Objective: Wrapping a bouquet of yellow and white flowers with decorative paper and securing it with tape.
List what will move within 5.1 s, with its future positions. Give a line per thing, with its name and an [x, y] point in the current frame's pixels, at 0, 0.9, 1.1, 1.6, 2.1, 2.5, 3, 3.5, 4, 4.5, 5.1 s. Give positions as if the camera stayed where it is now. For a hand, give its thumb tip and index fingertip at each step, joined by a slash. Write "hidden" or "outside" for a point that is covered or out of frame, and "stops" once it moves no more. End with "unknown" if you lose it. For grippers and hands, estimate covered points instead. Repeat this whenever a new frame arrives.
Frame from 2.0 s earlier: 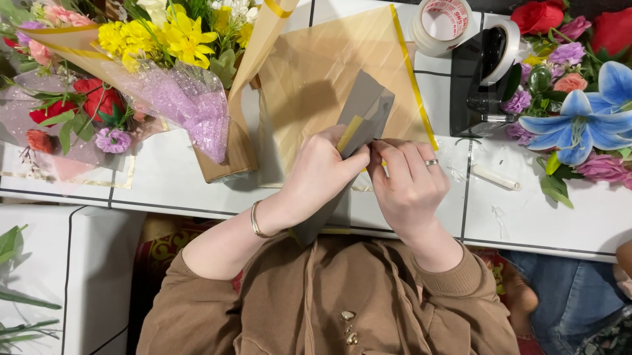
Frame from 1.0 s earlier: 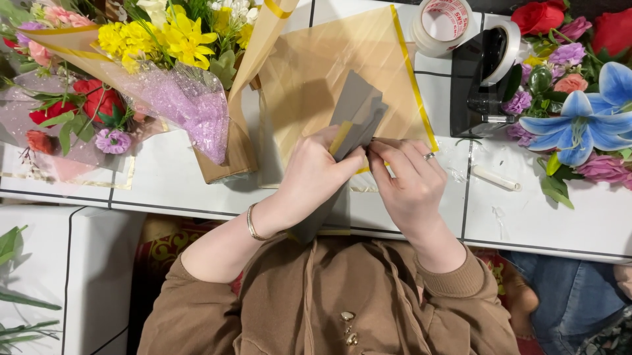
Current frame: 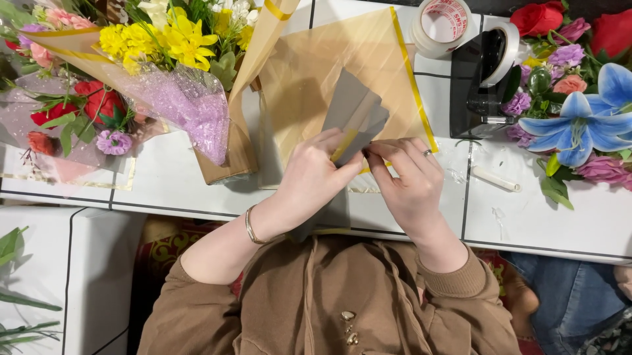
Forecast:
grey wrapping paper with gold edge: [344, 148] [333, 112] [338, 164] [369, 128] [356, 110] [377, 97] [405, 118] [350, 139] [362, 143] [347, 156] [351, 151]
left hand: [365, 148]/[344, 163] [307, 106]/[308, 82] [284, 80]/[330, 83] [317, 89]/[334, 83] [324, 98]/[322, 86] [329, 118]/[334, 101] [334, 95]/[366, 87] [343, 173]/[350, 166] [323, 162]/[338, 150] [275, 193]/[261, 177] [276, 188]/[276, 193]
right hand: [375, 146]/[371, 152] [410, 136]/[402, 109] [386, 150]/[368, 122] [402, 115]/[412, 102] [385, 135]/[391, 132] [390, 129]/[404, 117] [445, 115]/[463, 96] [401, 194]/[399, 156] [429, 161]/[411, 160] [421, 183]/[431, 174] [432, 162]/[433, 166]

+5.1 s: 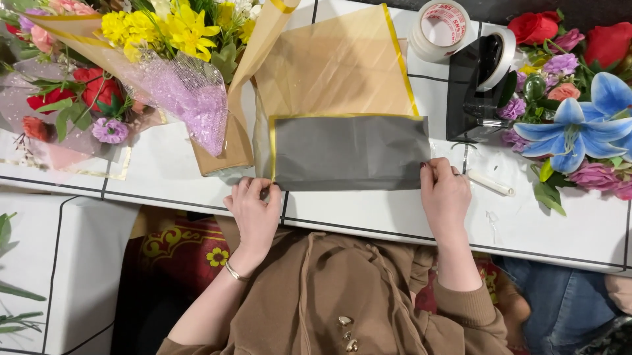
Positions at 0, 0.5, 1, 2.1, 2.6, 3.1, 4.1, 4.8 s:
grey wrapping paper with gold edge: [350, 152] [352, 153] [353, 152] [353, 153] [367, 168] [366, 109] [357, 132] [357, 130]
left hand: [273, 186]/[273, 191] [281, 177]/[269, 189] [344, 196]/[358, 169] [353, 209]/[349, 210] [349, 176]/[342, 184] [337, 148]/[340, 143] [299, 156]/[300, 151] [310, 153]/[309, 158]
right hand: [428, 167]/[429, 170] [425, 169]/[432, 174] [423, 167]/[432, 170] [403, 187]/[401, 190] [365, 201]/[356, 199] [406, 149]/[402, 155] [406, 163]/[407, 154] [402, 163]/[407, 162]

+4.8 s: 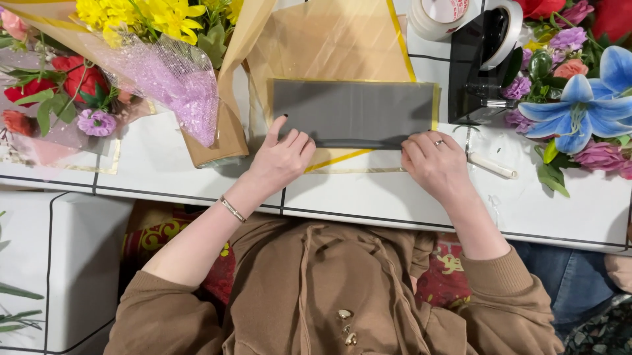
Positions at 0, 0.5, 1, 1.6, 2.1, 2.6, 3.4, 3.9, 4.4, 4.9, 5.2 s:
grey wrapping paper with gold edge: [354, 114] [338, 141] [226, 141] [223, 140] [285, 178] [339, 162] [358, 160] [350, 158] [350, 145] stops
yellow and white flower bouquet: [169, 47] [169, 47] [169, 47] [170, 44] [214, 60] [349, 58] stops
left hand: [305, 140]/[305, 144] [251, 136]/[261, 123] [154, 129]/[155, 127] [134, 99]/[196, 111] [252, 151]/[249, 141] [337, 131]/[326, 122] [324, 127]/[325, 122] [323, 121]/[327, 123] [322, 117]/[320, 113] [327, 114]/[325, 112] [329, 114]/[326, 113]
right hand: [401, 147]/[406, 146] [429, 118]/[429, 108] [266, 89]/[266, 81] [240, 85]/[238, 84] [299, 104]/[288, 96] [397, 110]/[394, 109] [411, 112]/[415, 114] [396, 114]/[394, 112] [397, 99]/[401, 100] stops

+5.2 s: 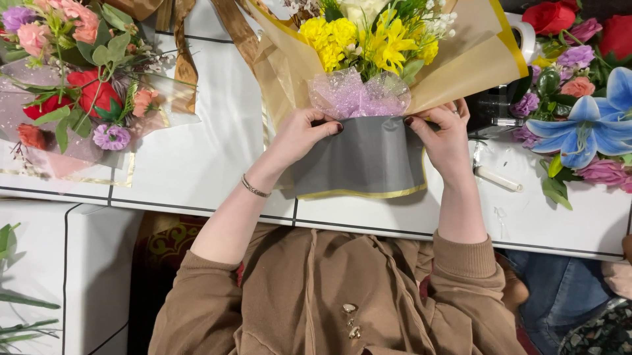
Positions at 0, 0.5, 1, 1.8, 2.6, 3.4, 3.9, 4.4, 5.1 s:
grey wrapping paper with gold edge: [361, 158] [362, 158] [364, 158] [364, 157] [365, 156] [368, 156] [377, 192] [454, 100] [391, 136]
left hand: [343, 129]/[339, 127] [339, 129]/[336, 128] [340, 130]/[339, 130] [344, 129]/[341, 130] [346, 126]/[342, 128] [341, 127]/[335, 128] [382, 154]/[369, 151] [396, 220]/[392, 199] [349, 169]/[360, 191]
right hand: [407, 117]/[410, 118] [409, 117]/[410, 116] [413, 114]/[414, 115] [407, 116]/[411, 116] [405, 116]/[409, 115] [406, 118]/[408, 117] [387, 166]/[391, 159] [448, 152]/[457, 154] [414, 170]/[422, 162]

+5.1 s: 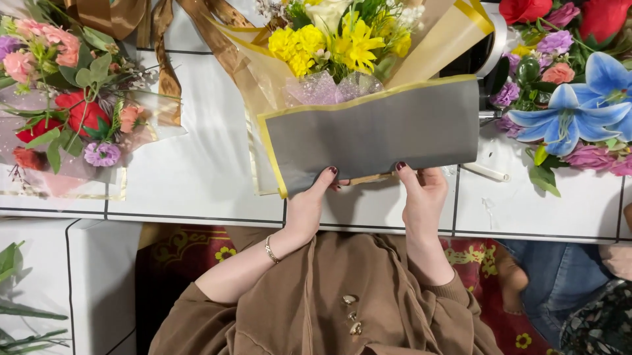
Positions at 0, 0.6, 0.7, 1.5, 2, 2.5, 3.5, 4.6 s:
grey wrapping paper with gold edge: [370, 133] [351, 140] [351, 141] [351, 146] [357, 144] [358, 145] [341, 147] [331, 148]
left hand: [329, 169]/[342, 190] [313, 184]/[308, 178] [315, 185]/[310, 182] [324, 178]/[317, 207] [328, 179]/[318, 199] [335, 172]/[243, 149] [268, 171]/[211, 147] [348, 167]/[352, 134]
right hand: [397, 165]/[405, 156] [372, 177]/[377, 173] [373, 176]/[377, 174] [379, 175]/[385, 179] [374, 169]/[424, 145] [378, 168]/[476, 181] [372, 165]/[337, 149] [393, 130]/[382, 113]

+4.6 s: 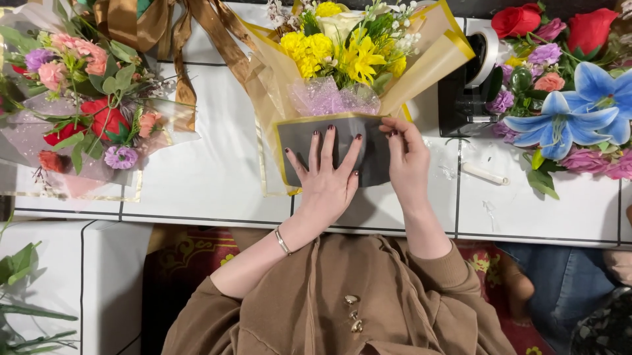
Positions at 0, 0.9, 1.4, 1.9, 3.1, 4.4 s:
grey wrapping paper with gold edge: [338, 152] [342, 153] [342, 152] [341, 153] [348, 153] [353, 152]
left hand: [354, 170]/[358, 138] [352, 172]/[365, 145] [353, 172]/[365, 145] [353, 172]/[364, 144] [356, 173]/[334, 133] [332, 160]/[318, 130]
right hand: [396, 135]/[385, 120] [375, 113]/[377, 117] [378, 114]/[380, 116] [372, 116]/[375, 117] [363, 161]/[364, 133] [386, 152]/[374, 116]

